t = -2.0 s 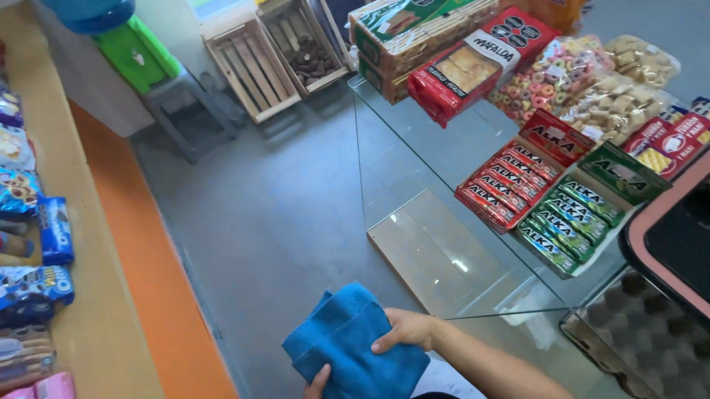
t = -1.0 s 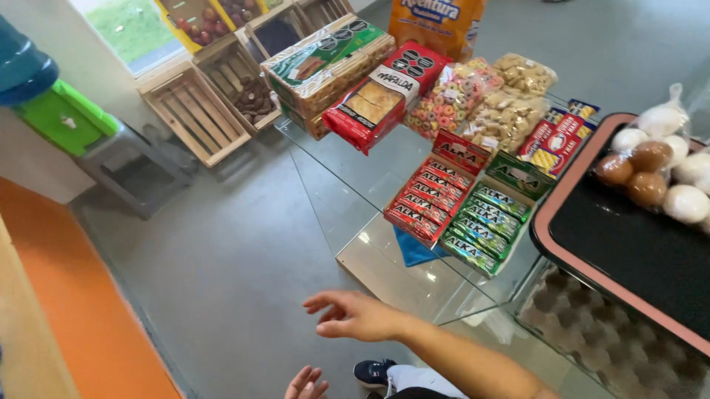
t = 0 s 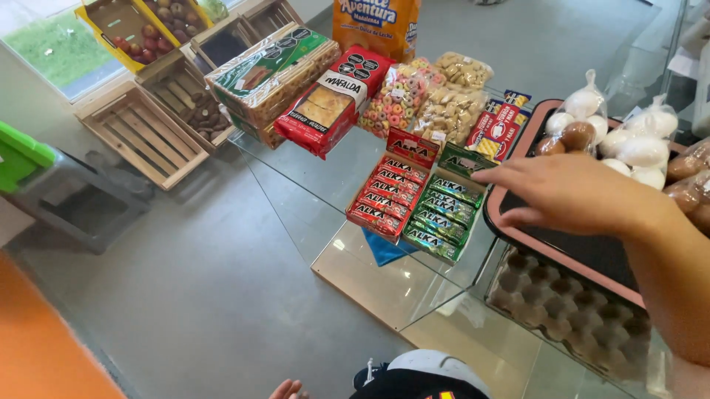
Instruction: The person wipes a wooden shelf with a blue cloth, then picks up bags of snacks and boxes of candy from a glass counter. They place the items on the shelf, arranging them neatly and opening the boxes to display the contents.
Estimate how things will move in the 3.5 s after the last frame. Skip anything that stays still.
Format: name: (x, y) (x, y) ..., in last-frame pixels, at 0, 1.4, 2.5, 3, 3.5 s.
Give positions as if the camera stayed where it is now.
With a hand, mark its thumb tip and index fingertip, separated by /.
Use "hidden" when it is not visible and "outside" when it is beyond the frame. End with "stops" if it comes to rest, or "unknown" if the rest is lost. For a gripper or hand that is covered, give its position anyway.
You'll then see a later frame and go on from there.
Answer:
clear bag of beige pillow snacks: (449, 115) (449, 115) (391, 163) (361, 209) (369, 219)
clear bag of beige pillow snacks: (464, 71) (464, 71) (464, 71) (456, 98) (458, 96)
right hand: (499, 227)/(476, 180) (478, 113)/(476, 91) (452, 61)/(447, 47) (455, 99)/(483, 96) (466, 82)/(489, 58)

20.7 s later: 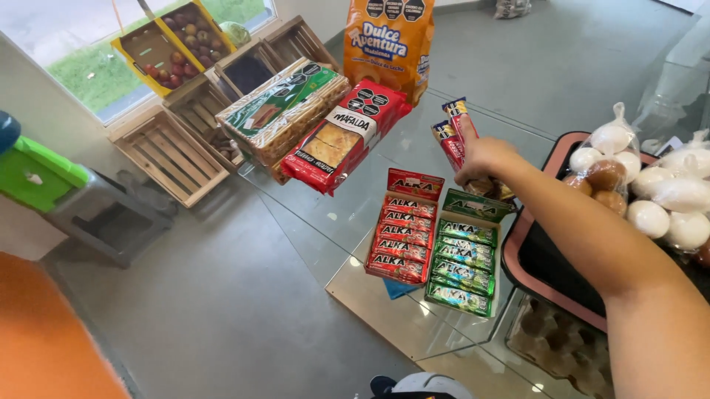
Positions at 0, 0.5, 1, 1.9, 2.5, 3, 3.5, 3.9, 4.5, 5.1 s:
bunch of red and yellow nougat bars: (463, 144) (437, 160) (420, 161) (420, 161) hidden hidden hidden hidden hidden hidden
red Alka candy display box: (404, 228) (404, 228) (399, 228) (250, 355) outside hidden hidden hidden hidden hidden
right hand: (454, 188)/(465, 116) (436, 171)/(428, 126) (417, 184)/(406, 179) (207, 316)/(184, 293) outside unknown

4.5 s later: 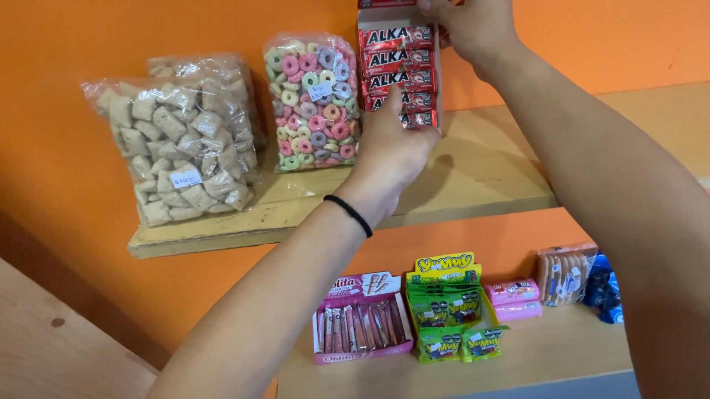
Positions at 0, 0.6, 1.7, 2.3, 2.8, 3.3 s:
red Alka candy display box: (399, 67) (399, 70) (394, 64) (391, 73) (395, 72) (402, 86)
red Alka candy pack: hidden hidden hidden (399, 148) (391, 110) (384, 71)
left hand: (436, 128)/(397, 83) (421, 121)/(391, 80) (411, 160)/(391, 95) (370, 164)/(371, 102) (392, 140)/(404, 76) (394, 122)/(387, 64)
right hand: (423, 1)/outside (419, 14)/(444, 19) (399, 118)/(385, 85) (404, 104)/(389, 88) (402, 113)/(390, 92) (419, 107)/(398, 74)

